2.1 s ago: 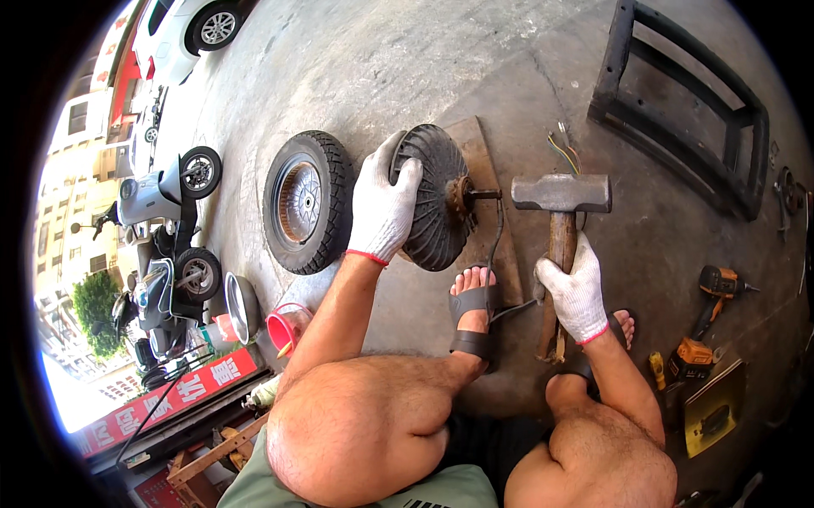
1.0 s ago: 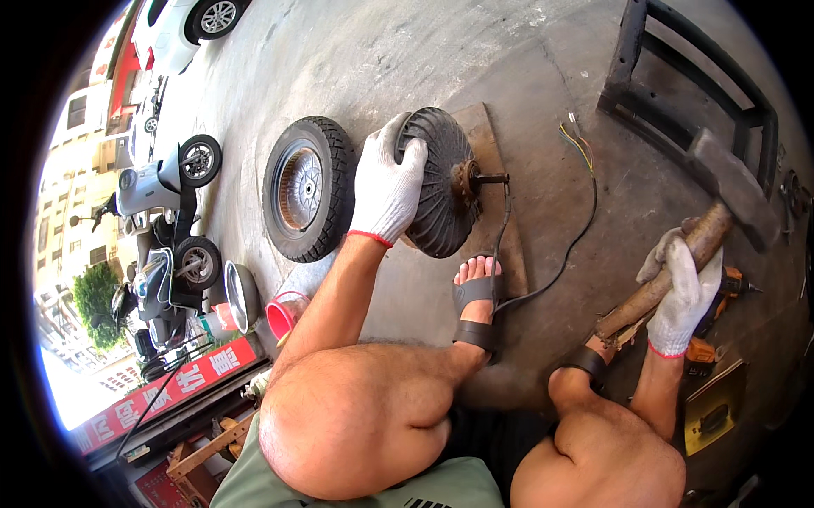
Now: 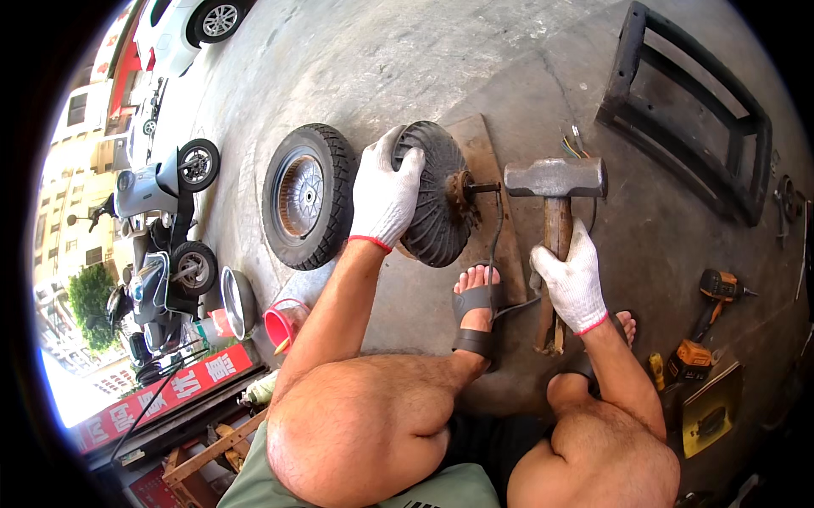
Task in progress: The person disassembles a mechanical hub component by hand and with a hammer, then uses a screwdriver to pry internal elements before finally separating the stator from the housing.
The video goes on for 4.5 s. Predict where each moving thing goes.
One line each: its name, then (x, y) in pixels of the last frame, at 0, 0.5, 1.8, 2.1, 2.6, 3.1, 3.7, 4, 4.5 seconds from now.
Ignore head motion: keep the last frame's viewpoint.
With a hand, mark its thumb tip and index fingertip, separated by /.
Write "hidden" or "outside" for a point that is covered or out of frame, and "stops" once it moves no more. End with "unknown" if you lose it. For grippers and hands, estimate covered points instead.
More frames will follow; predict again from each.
hub motor with ribbed black cover, stator and cable: (432, 193) (435, 192) (429, 192) (427, 193) (415, 197) (421, 193) stops
sledgehammer with wooden handle: (557, 217) (677, 215) (544, 214) (632, 207) (569, 209) (641, 253) (668, 266) stops
left hand: (414, 151)/(396, 131) (417, 149)/(396, 128) (408, 143)/(394, 128) (402, 146)/(389, 133) (393, 148)/(387, 154) (413, 142)/(397, 145) (432, 136)/(415, 145) (406, 147)/(407, 133) (408, 175)/(394, 139)
right hand: (538, 246)/(551, 236) (642, 238)/(650, 223) (525, 242)/(537, 234) (606, 233)/(613, 223) (546, 234)/(555, 230) (627, 265)/(631, 259) (499, 211)/(501, 165) (436, 208)/(451, 150) (429, 203)/(440, 132)

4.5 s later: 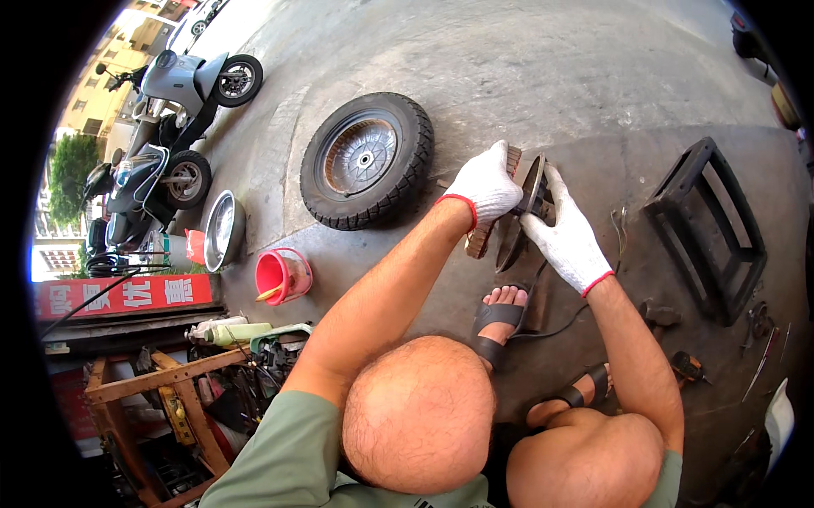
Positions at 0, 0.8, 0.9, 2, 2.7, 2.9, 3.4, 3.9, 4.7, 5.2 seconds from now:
hub motor with ribbed black cover, stator and cable: (518, 210) (516, 212) (516, 213) (520, 226) (541, 240) (536, 232) (522, 237) stops
left hand: (513, 188)/(504, 152) (501, 200)/(493, 176) (500, 201)/(493, 175) (502, 209)/(502, 176) (520, 218)/(523, 183) (516, 214)/(518, 178) (505, 215)/(505, 183) (504, 215)/(499, 187) stops
right hand: (525, 218)/(553, 168) (524, 240)/(552, 192) (528, 239)/(553, 194) (532, 252)/(549, 235) (549, 275)/(571, 249) (547, 293)/(550, 265) (557, 287)/(552, 279) (551, 272)/(549, 272) (566, 261)/(569, 257) (590, 260)/(587, 262)

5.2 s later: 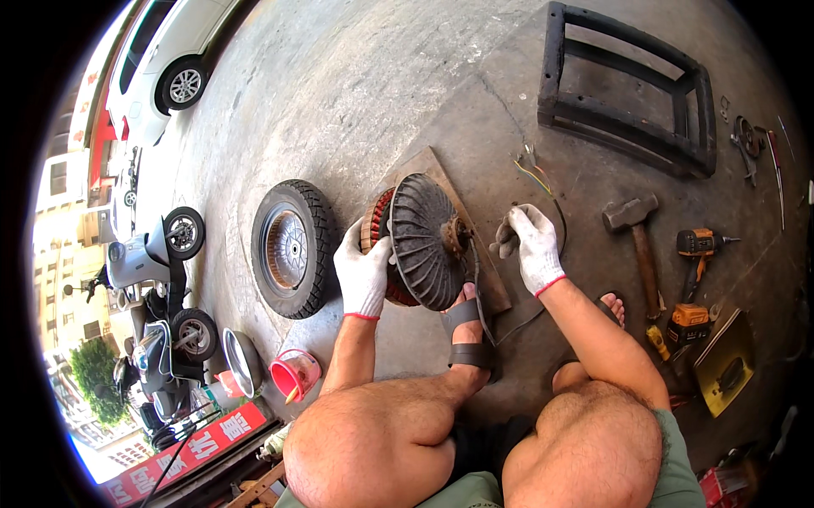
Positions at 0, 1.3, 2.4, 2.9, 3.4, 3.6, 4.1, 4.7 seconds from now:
hub motor with ribbed black cover, stator and cable: (421, 241) (416, 237) (416, 237) (388, 216) (384, 190) (389, 198) (410, 214) (382, 186)
left hand: (386, 236)/(371, 217) (378, 230)/(369, 211) (376, 225)/(367, 210) (339, 224)/(337, 164) (331, 165)/(320, 130) (331, 177)/(323, 152) (328, 183)/(353, 170) (336, 172)/(323, 142)
right hand: (508, 215)/(507, 219) (476, 231)/(471, 221) (470, 235)/(469, 219) (453, 262)/(436, 251) (456, 238)/(454, 242) (453, 242)/(453, 243) (453, 250)/(462, 249) (439, 234)/(426, 223)

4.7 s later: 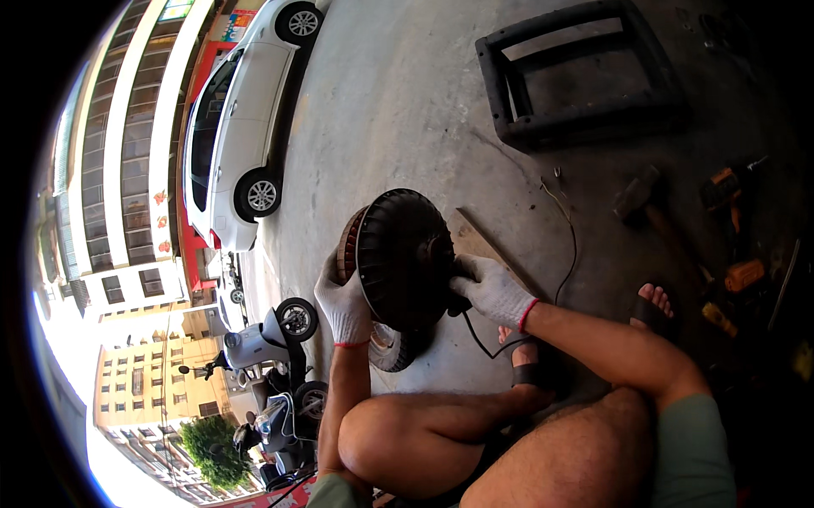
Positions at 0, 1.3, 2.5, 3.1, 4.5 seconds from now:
hub motor with ribbed black cover, stator and cable: (399, 259) (441, 267) (449, 286) stops
yellow-handled screwdriver: (721, 320) (719, 319) (551, 242) (538, 238) (527, 272)
left hand: (364, 259)/(354, 242) (402, 262)/(402, 251) (414, 281)/(415, 275) stops
right hand: (451, 281)/(443, 275) (720, 334)/(728, 313) (534, 246)/(539, 234) (519, 246)/(521, 232) (505, 284)/(506, 272)

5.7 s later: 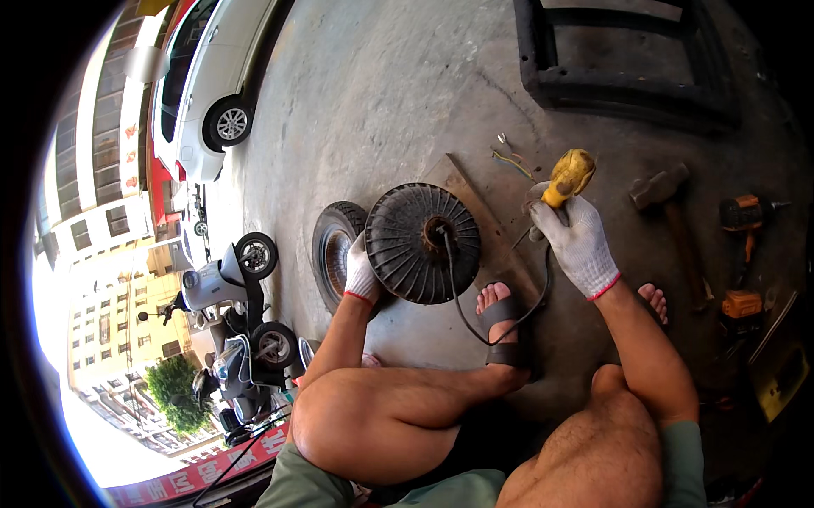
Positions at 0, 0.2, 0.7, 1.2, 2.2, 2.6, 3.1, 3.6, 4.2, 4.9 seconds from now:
hub motor with ribbed black cover, stator and cable: (422, 243) (421, 244) (421, 244) (418, 244) (412, 238) (413, 233) (414, 222) (430, 225) (445, 230) (455, 244)
yellow-handled screwdriver: (560, 190) (536, 264) (539, 282) (570, 272) (618, 257) stops
left hand: (383, 234)/(386, 224) (378, 234)/(387, 225) (374, 235)/(387, 226) (368, 236)/(386, 228) (367, 231)/(380, 222) (373, 225)/(382, 216) (382, 207)/(386, 200) (389, 212)/(389, 204) (409, 218)/(405, 213) (411, 197)/(424, 199)
right hand: (532, 209)/(535, 198) (547, 258)/(542, 235) (525, 272)/(523, 224) (522, 250)/(522, 247) (652, 287)/(665, 268) (667, 350)/(677, 339) (634, 401)/(643, 399) (634, 401)/(644, 399) (668, 367)/(669, 361) (426, 211)/(408, 183)

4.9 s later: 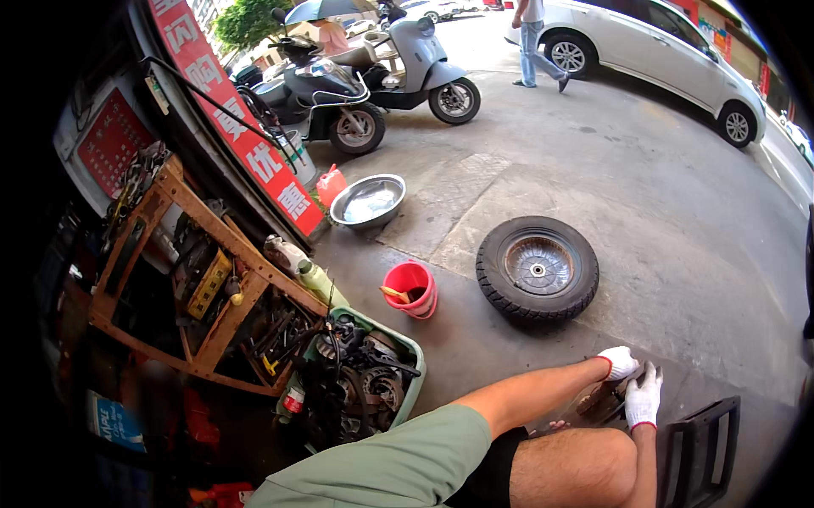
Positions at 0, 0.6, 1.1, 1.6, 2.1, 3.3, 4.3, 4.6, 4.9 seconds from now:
hub motor with ribbed black cover, stator and cable: (605, 399) hidden hidden (613, 379) (623, 376) (623, 403) hidden hidden hidden
left hand: (640, 365)/(627, 364) (487, 237)/(487, 218) (172, 194)/(175, 175) (93, 216)/(95, 204) (100, 228)/(101, 218) (167, 240)/(170, 226) (153, 243)/(154, 229) (138, 242)/(138, 232) (88, 219)/(90, 208)
right hand: (635, 381)/(649, 363) (642, 367)/(654, 355) (639, 365)/(655, 353) (644, 364)/(657, 356) (651, 362)/(660, 345) (651, 364)/(660, 348) (643, 361)/(655, 353) (643, 362)/(652, 354) (642, 368)/(653, 359)

